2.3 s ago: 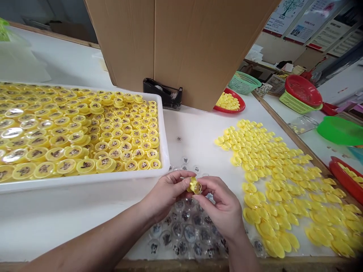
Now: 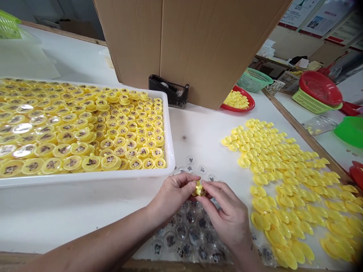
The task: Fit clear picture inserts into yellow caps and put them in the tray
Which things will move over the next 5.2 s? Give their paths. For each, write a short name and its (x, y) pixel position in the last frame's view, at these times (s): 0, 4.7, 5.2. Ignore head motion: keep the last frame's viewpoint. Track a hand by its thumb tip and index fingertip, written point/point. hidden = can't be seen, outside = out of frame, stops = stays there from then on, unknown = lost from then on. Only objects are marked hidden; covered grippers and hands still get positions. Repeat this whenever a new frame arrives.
left hand: (203, 182)/(202, 181) (41, 133)/(53, 108) outside

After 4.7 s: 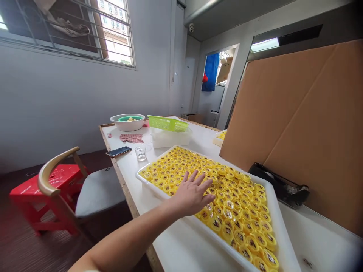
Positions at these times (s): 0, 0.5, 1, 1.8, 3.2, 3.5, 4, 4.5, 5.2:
left hand: (215, 196)/(213, 180) (139, 188)/(142, 183) outside (147, 171)/(148, 168) (209, 203)/(214, 209) (209, 197)/(217, 203) (211, 202)/(214, 211) outside outside

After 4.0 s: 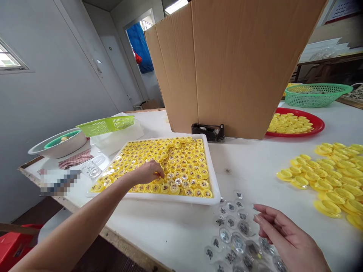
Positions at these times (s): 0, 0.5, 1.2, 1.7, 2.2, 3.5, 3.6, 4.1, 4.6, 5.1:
yellow cap: hidden hidden hidden (330, 206) (313, 184) (250, 217) (253, 218) (253, 226) (255, 230) (257, 236)
left hand: (160, 175)/(164, 180) (207, 215)/(212, 214) (303, 204)/(305, 200) (333, 217)/(323, 204) (318, 196)/(307, 187) (244, 210)/(257, 213) (248, 210)/(254, 208) (251, 212)/(253, 218) (260, 222)/(265, 227) (260, 225)/(260, 230)
right hand: (258, 219)/(256, 208) (253, 208)/(248, 212) (237, 219)/(240, 217) (227, 213)/(225, 206) (244, 207)/(241, 208) (256, 224)/(258, 230) (262, 224)/(260, 220) (260, 220)/(253, 213) (263, 236)/(253, 221) (269, 246)/(254, 225)

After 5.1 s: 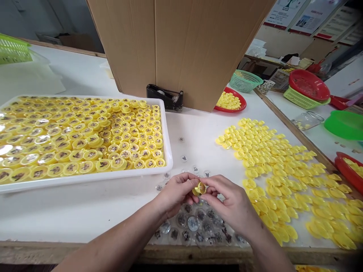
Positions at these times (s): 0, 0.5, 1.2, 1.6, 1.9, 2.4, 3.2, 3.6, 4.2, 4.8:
yellow cap: (199, 189) (199, 187) (200, 186) (200, 186) (200, 185) (201, 188) (199, 185) (202, 184) (148, 140) (112, 110)
left hand: (203, 180)/(201, 183) (203, 180)/(200, 180) (203, 180)/(202, 180) (202, 179)/(201, 180) (202, 178)/(200, 179) (204, 180)/(202, 182) (206, 184)/(207, 184) (205, 188)/(204, 185) (205, 191)/(208, 177) (119, 115)/(115, 110)
right hand: (206, 193)/(198, 181) (204, 191)/(199, 181) (204, 192)/(201, 185) (204, 191)/(201, 182) (208, 190)/(201, 180) (208, 192)/(200, 185) (208, 193)/(199, 191) (207, 190)/(202, 185) (200, 177)/(197, 183) (212, 166)/(210, 159)

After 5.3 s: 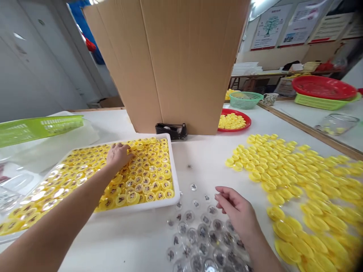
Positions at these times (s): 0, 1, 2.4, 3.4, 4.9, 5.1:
yellow cap: hidden (233, 164) (207, 213) (210, 218) stops
left hand: (134, 155)/(131, 150) (231, 168)/(227, 158) (210, 221)/(212, 212) (210, 216)/(210, 207) (209, 215)/(210, 211) (208, 215)/(211, 210)
right hand: (218, 195)/(216, 192) (224, 202)/(219, 204) (211, 217)/(210, 209) (215, 225)/(209, 214) (215, 224)/(205, 215) (215, 222)/(204, 215)

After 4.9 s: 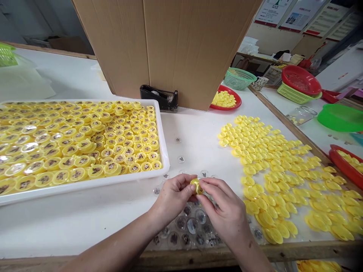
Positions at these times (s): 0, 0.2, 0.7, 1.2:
left hand: (201, 184)/(199, 180) (200, 184)/(199, 179) (200, 189)/(198, 183) (199, 192)/(200, 185)

